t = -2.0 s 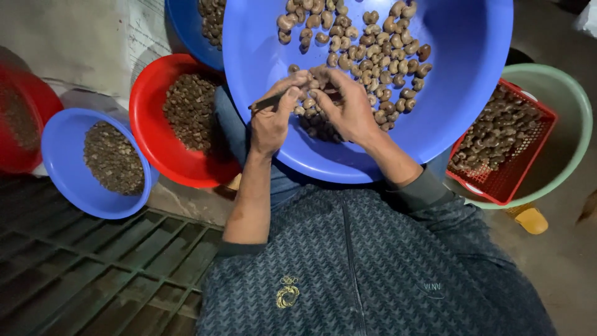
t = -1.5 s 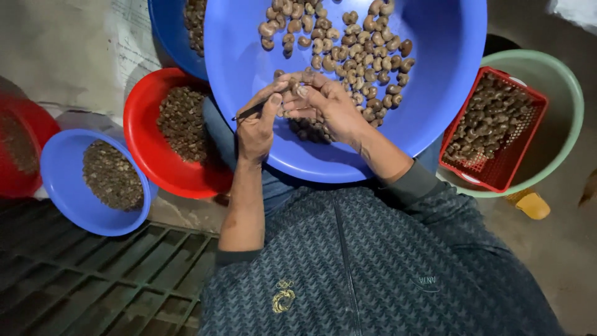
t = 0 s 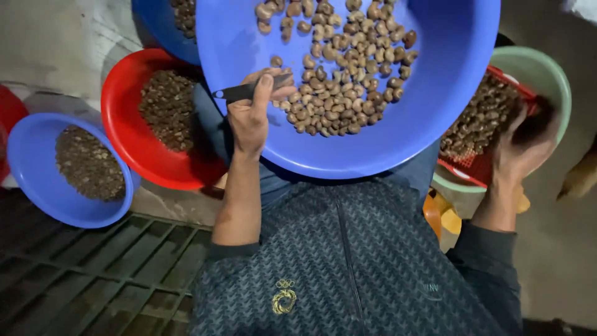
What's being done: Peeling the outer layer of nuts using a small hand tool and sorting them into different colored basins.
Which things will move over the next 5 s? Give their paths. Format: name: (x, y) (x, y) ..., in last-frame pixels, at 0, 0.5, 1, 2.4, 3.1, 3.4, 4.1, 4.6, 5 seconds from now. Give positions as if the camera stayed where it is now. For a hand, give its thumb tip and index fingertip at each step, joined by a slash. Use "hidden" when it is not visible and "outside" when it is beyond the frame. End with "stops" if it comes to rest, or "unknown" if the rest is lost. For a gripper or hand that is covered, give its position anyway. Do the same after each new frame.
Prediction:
small black peeling knife: (249, 89) (253, 90) (254, 86) (257, 103) (260, 101) (259, 101) (270, 91) (264, 90) (260, 91)
left hand: (267, 82)/(276, 70) (272, 81)/(277, 68) (273, 78)/(277, 68) (286, 88)/(292, 80) (289, 89)/(295, 82) (285, 91)/(293, 81) (294, 84)/(300, 74) (285, 83)/(290, 71) (279, 83)/(284, 71)
right hand: (523, 104)/(535, 99) (315, 84)/(305, 64) (312, 84)/(306, 68) (296, 92)/(299, 68) (297, 92)/(299, 86) (300, 85)/(283, 86) (536, 122)/(560, 117) (464, 57)/(475, 35) (322, 94)/(321, 78)

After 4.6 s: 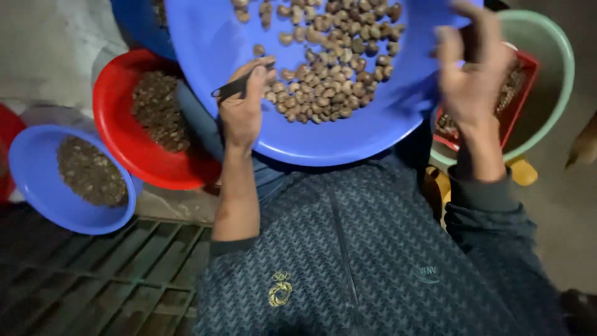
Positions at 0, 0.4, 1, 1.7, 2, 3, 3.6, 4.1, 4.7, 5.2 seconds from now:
small black peeling knife: (240, 84) (235, 86) (232, 87) (228, 91) (226, 93) (237, 93) (237, 97) (243, 89) (232, 86) (219, 86)
brown cashew nut: hidden hidden (278, 63) (268, 69) (268, 72) (278, 65) (276, 77) hidden hidden hidden
left hand: (260, 74)/(264, 61) (253, 75)/(257, 62) (253, 72)/(256, 58) (253, 78)/(258, 66) (251, 80)/(254, 64) (260, 84)/(265, 73) (264, 82)/(270, 73) (262, 80)/(266, 71) (248, 74)/(252, 62) (230, 74)/(236, 56)
right hand: (443, 28)/(452, 3) (307, 82)/(303, 65) (285, 64)/(276, 43) (272, 81)/(265, 51) (271, 82)/(266, 56) (275, 82)/(271, 51) (279, 81)/(264, 61) (469, 65)/(487, 39) (542, 51)/(574, 43) (271, 79)/(255, 66)

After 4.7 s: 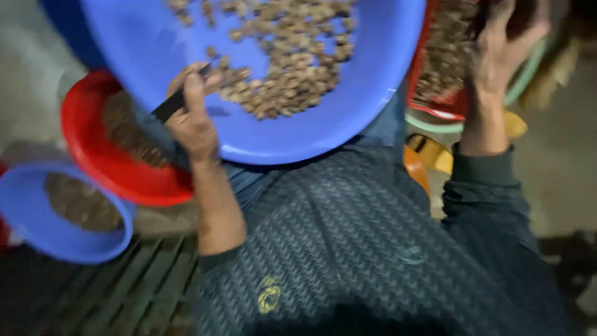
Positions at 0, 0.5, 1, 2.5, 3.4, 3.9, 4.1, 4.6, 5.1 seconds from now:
small black peeling knife: (179, 97) (164, 100) (167, 101) (191, 108) (204, 94) (197, 92) (171, 100) (160, 100) (171, 97)
left hand: (193, 82)/(196, 68) (171, 87)/(175, 65) (178, 85)/(179, 65) (215, 93)/(219, 79) (225, 83)/(227, 72) (215, 80)/(217, 66) (181, 82)/(185, 62) (168, 84)/(170, 64) (180, 82)/(183, 62)
right hand: (504, 5)/outside (227, 80)/(206, 69) (240, 80)/(233, 63) (226, 86)/(223, 58) (476, 49)/(482, 42) outside outside (211, 45)/(196, 28) (218, 59)/(230, 73)

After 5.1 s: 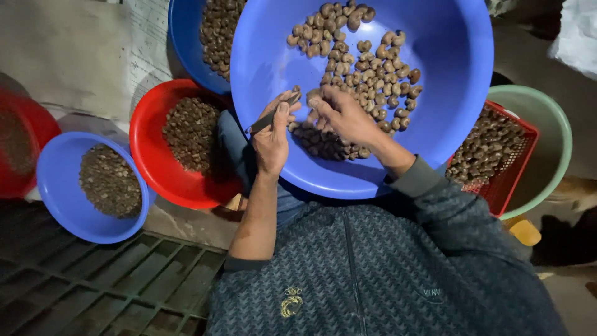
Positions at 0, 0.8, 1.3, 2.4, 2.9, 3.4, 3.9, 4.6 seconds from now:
small black peeling knife: (271, 116) (275, 123) (275, 126) (286, 123) (294, 118) (292, 115) (281, 116) (277, 117)
brown cashew nut: (313, 96) (310, 107) (309, 113) (322, 104) (339, 103) hidden hidden hidden
left hand: (285, 107)/(290, 93) (294, 113)/(302, 103) (293, 115)/(300, 104) (304, 115)/(313, 105) (308, 108)/(317, 104) (310, 110)/(316, 106) (300, 108)/(302, 97) (293, 107)/(299, 99)
right hand: (313, 98)/(316, 110) (314, 115)/(308, 97) (311, 119)/(309, 103) (325, 110)/(332, 102) (335, 111)/(343, 90) (512, 145)/(526, 142) (496, 107)/(512, 98) (332, 118)/(330, 93)

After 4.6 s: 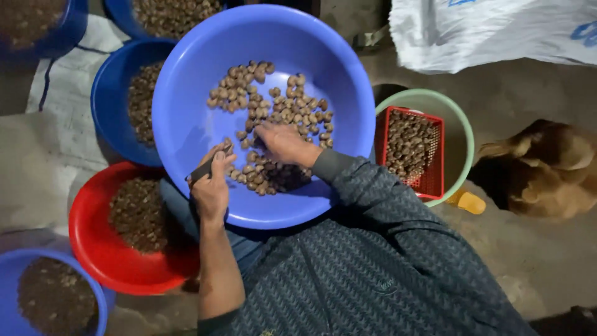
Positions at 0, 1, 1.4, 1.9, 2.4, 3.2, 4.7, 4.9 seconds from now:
brown cashew nut: hidden (244, 156) (245, 153) (259, 142) (429, 139) hidden hidden hidden
left hand: (218, 154)/(223, 146) (232, 160)/(237, 154) (231, 162)/(236, 154) (227, 161)/(233, 153) (232, 155)/(237, 147) (230, 156)/(231, 147) (222, 163)/(225, 150) (226, 165)/(229, 153)
right hand: (267, 154)/(259, 133) (242, 166)/(245, 149) (243, 160)/(244, 145) (259, 150)/(254, 152) (419, 141)/(427, 134) (258, 127)/(251, 122) (246, 152)/(236, 143) (247, 151)/(239, 141)

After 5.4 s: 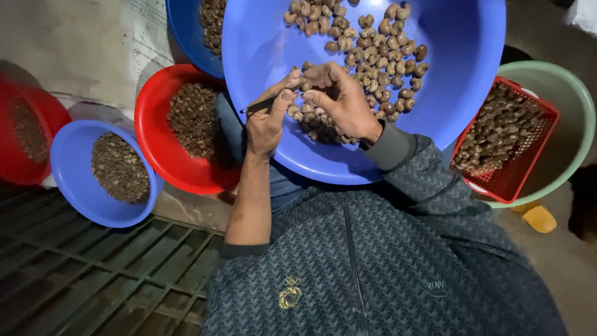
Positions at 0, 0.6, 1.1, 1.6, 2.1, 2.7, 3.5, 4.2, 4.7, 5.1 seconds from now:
small black peeling knife: (266, 103) (267, 104) (270, 102) (276, 97) (277, 97) (277, 99) (278, 103) (279, 104) (277, 107) (273, 100)
brown cashew nut: (305, 85) (307, 86) (331, 81) hidden hidden hidden hidden hidden hidden hidden
brown cashew nut: hidden hidden hidden hidden hidden hidden (316, 84) (319, 86) (322, 93) (506, 107)
left hand: (288, 94)/(296, 79) (290, 98)/(297, 86) (289, 93)/(294, 83) (295, 89)/(301, 79) (296, 90)/(301, 79) (290, 94)/(295, 82) (300, 94)/(307, 84) (302, 93)/(309, 86) (299, 96)/(305, 91) (290, 93)/(295, 80)
right hand: (308, 95)/(310, 75) (307, 97)/(314, 74) (327, 94)/(339, 60) (525, 142)/(543, 131) (438, 45)/(451, 21) (313, 42)/(303, 28) (323, 94)/(318, 73) (320, 95)/(317, 78) (323, 102)/(328, 90) (492, 118)/(508, 102)

